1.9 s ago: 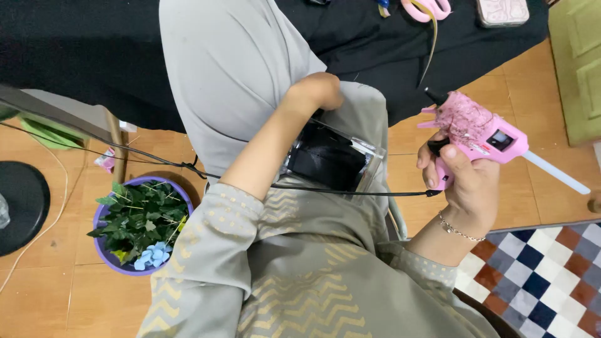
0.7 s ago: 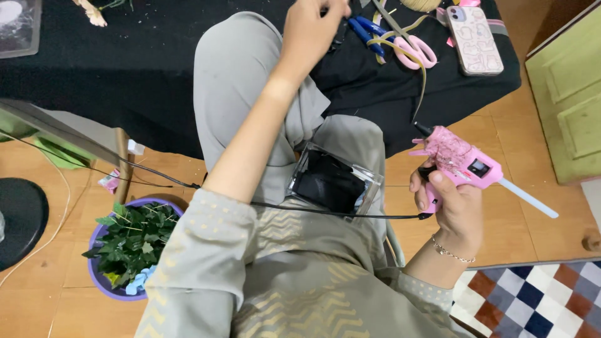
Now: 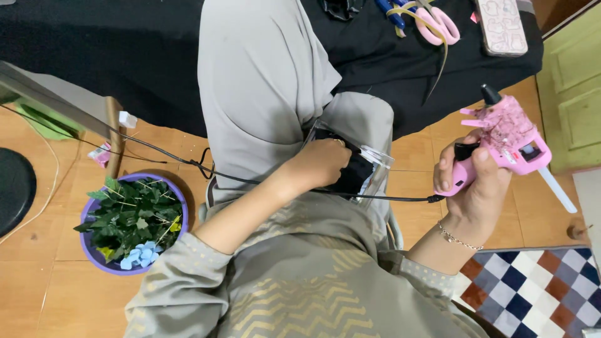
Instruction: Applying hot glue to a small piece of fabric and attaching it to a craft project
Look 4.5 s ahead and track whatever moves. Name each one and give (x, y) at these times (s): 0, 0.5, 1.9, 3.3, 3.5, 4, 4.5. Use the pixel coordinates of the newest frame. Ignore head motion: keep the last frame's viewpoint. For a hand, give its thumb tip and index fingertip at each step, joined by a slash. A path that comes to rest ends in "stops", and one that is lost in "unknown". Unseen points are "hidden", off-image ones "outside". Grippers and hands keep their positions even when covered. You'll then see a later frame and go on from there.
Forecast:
pink hot glue gun: (502, 139) (498, 136) (454, 122) (399, 122) (402, 124) (412, 132) (460, 132)
clear plastic box of black fabric pieces: (348, 165) (347, 165) (343, 159) (343, 159) (343, 159) (350, 160) (359, 155)
left hand: (331, 166)/(338, 168) (342, 157)/(340, 158) (246, 181)/(236, 191) (223, 198)/(224, 200) (205, 186)/(204, 185) (331, 153)/(331, 148) (330, 136)/(326, 132)
right hand: (480, 151)/(466, 142) (475, 147)/(463, 140) (418, 137)/(421, 127) (381, 141)/(379, 135) (382, 143)/(381, 135) (392, 158)/(386, 145) (434, 158)/(426, 142)

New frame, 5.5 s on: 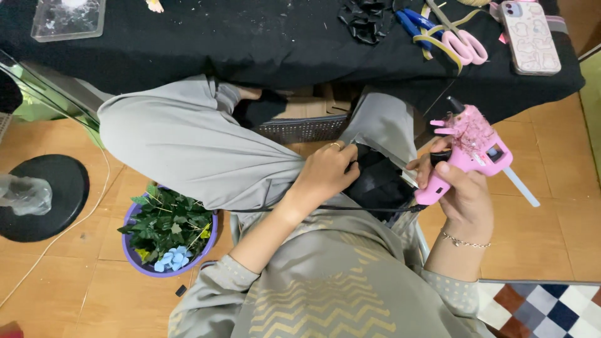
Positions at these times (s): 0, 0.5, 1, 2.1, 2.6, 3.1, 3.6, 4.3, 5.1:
pink hot glue gun: (471, 145) (469, 140) (469, 139) (462, 143) (458, 141) (442, 147) (455, 142) (441, 140) (409, 146)
clear plastic box of black fabric pieces: (378, 180) (378, 177) (380, 180) (387, 177) (377, 177) (356, 162) (308, 38) (284, 31) (284, 31)
left hand: (353, 164)/(349, 162) (352, 163)/(348, 162) (352, 164)/(347, 162) (366, 167)/(360, 163) (353, 170)/(345, 167) (325, 154)/(319, 152) (271, 36)/(258, 29) (289, 61)/(288, 73) (347, 164)/(349, 160)
right hand: (438, 166)/(434, 149) (441, 161)/(434, 146) (439, 159)/(432, 145) (437, 155)/(434, 144) (427, 151)/(425, 139) (410, 161)/(407, 148) (421, 156)/(421, 147) (409, 154)/(409, 146) (379, 160)/(378, 154)

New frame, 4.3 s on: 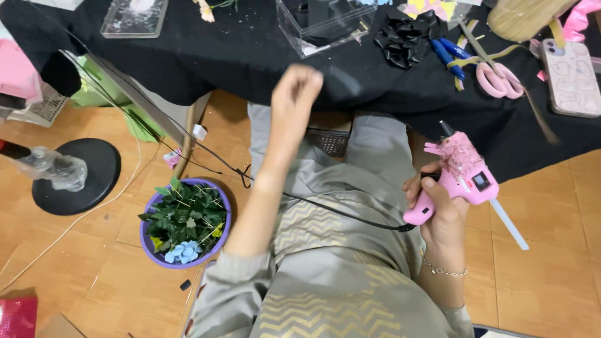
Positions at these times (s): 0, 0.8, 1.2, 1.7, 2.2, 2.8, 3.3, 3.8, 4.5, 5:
pink hot glue gun: (461, 172) (427, 173) (426, 171) (441, 178) (419, 178) (424, 176) (421, 179) (418, 181) (387, 193) (390, 193)
black rectangular fabric piece: hidden (373, 180) (385, 171) (394, 181) (367, 187) (358, 180) (370, 190) (341, 172) (333, 169) (334, 171)
left hand: (318, 77)/(316, 87) (360, 182)/(364, 178) (374, 202)/(376, 199) (366, 188)/(373, 184) (366, 184)/(365, 181) (356, 182)/(358, 176) (360, 189)/(355, 178) (337, 174)/(337, 172) (331, 167)/(336, 166) (331, 167)/(336, 168)
right hand: (426, 181)/(428, 173) (395, 183)/(394, 177) (394, 182)/(400, 173) (400, 185)/(412, 170) (383, 191)/(390, 181) (385, 184)/(392, 175) (372, 188)/(382, 200) (385, 200)/(389, 184) (365, 207)/(366, 203) (369, 210)/(368, 212)

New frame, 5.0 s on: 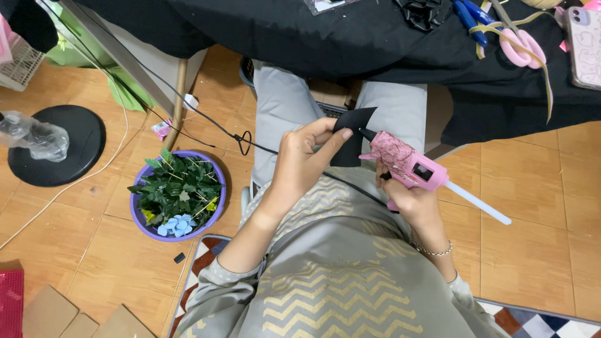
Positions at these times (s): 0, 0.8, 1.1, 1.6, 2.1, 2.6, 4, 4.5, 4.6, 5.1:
pink hot glue gun: (405, 162) (405, 161) (406, 161) (407, 157) (400, 162) (399, 162) (400, 160) (401, 157) (410, 152) (430, 155)
black rectangular fabric piece: (350, 137) (348, 136) (348, 135) (348, 136) (345, 132) (345, 134) (342, 136) (345, 139) (349, 142) (354, 153)
left hand: (348, 133)/(353, 134) (346, 134)/(351, 135) (345, 133)/(351, 133) (349, 130)/(354, 131) (340, 130)/(346, 130) (339, 130)/(345, 130) (339, 127)/(345, 129) (348, 132)/(354, 133) (355, 138)/(360, 137) (350, 150)/(351, 151)
right hand: (382, 180)/(380, 182) (384, 183)/(381, 177) (384, 181)/(381, 177) (385, 173)/(386, 167) (386, 183)/(382, 177) (383, 184)/(380, 178) (382, 180)/(381, 175) (382, 178)/(383, 168) (382, 174)/(390, 160) (396, 168)/(403, 157)

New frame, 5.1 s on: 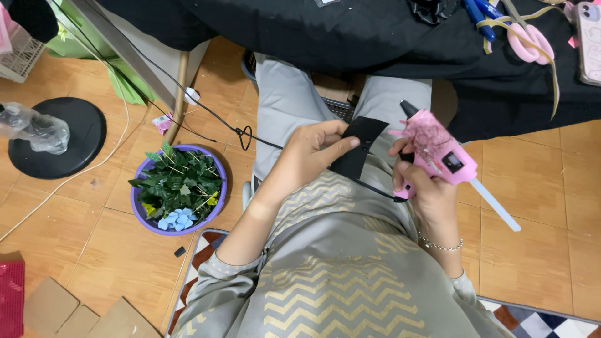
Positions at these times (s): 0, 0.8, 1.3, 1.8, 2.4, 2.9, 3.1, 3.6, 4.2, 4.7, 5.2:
pink hot glue gun: (435, 150) (414, 150) (436, 152) (438, 148) (441, 147) (438, 147) (428, 149) (428, 150) (426, 153) (424, 152) (434, 157)
black rectangular fabric piece: (358, 147) (342, 147) (374, 173) (379, 178) (379, 178) (375, 175) (373, 173) (374, 176) (371, 179) (367, 180) (366, 182)
left hand: (354, 144)/(355, 145) (343, 145)/(347, 143) (373, 175)/(373, 169) (378, 164)/(381, 157) (381, 162)/(388, 165) (376, 162)/(387, 163) (373, 160)/(387, 160) (377, 164)/(389, 162) (379, 162)/(377, 166) (375, 163)/(375, 167) (373, 164)/(374, 168)
right hand: (400, 164)/(407, 152) (383, 162)/(378, 165) (396, 159)/(399, 158) (401, 155)/(404, 155) (408, 157)/(407, 159) (413, 160)/(404, 158) (401, 163)/(395, 160) (391, 160)/(395, 156) (386, 162)/(393, 163) (383, 162)/(391, 157) (390, 166)/(394, 159)

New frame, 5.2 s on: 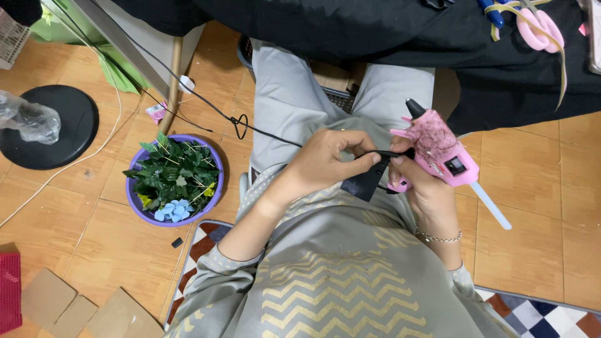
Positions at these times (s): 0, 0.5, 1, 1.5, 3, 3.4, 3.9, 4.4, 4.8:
pink hot glue gun: (439, 149) (430, 155) (421, 148) (424, 148) (418, 150) (423, 148) (430, 145) (439, 139) (441, 143)
black rectangular fabric piece: (367, 176) (366, 175) (369, 172) (370, 170) (363, 162) (367, 164) (369, 155) (381, 138) (385, 110)
left hand: (376, 157)/(376, 161) (376, 156)/(378, 161) (379, 155)/(384, 158) (379, 154)/(385, 156) (380, 159)/(377, 155) (378, 160)/(377, 153) (370, 145)/(371, 141) (363, 128)/(363, 122) (371, 132)/(373, 113)
right hand: (392, 158)/(397, 151) (394, 164)/(391, 157) (385, 158)/(389, 148) (380, 154)/(389, 151) (381, 157)/(386, 154) (383, 154)/(389, 152) (398, 151)/(394, 148) (408, 145)/(403, 141) (405, 154)/(405, 139)

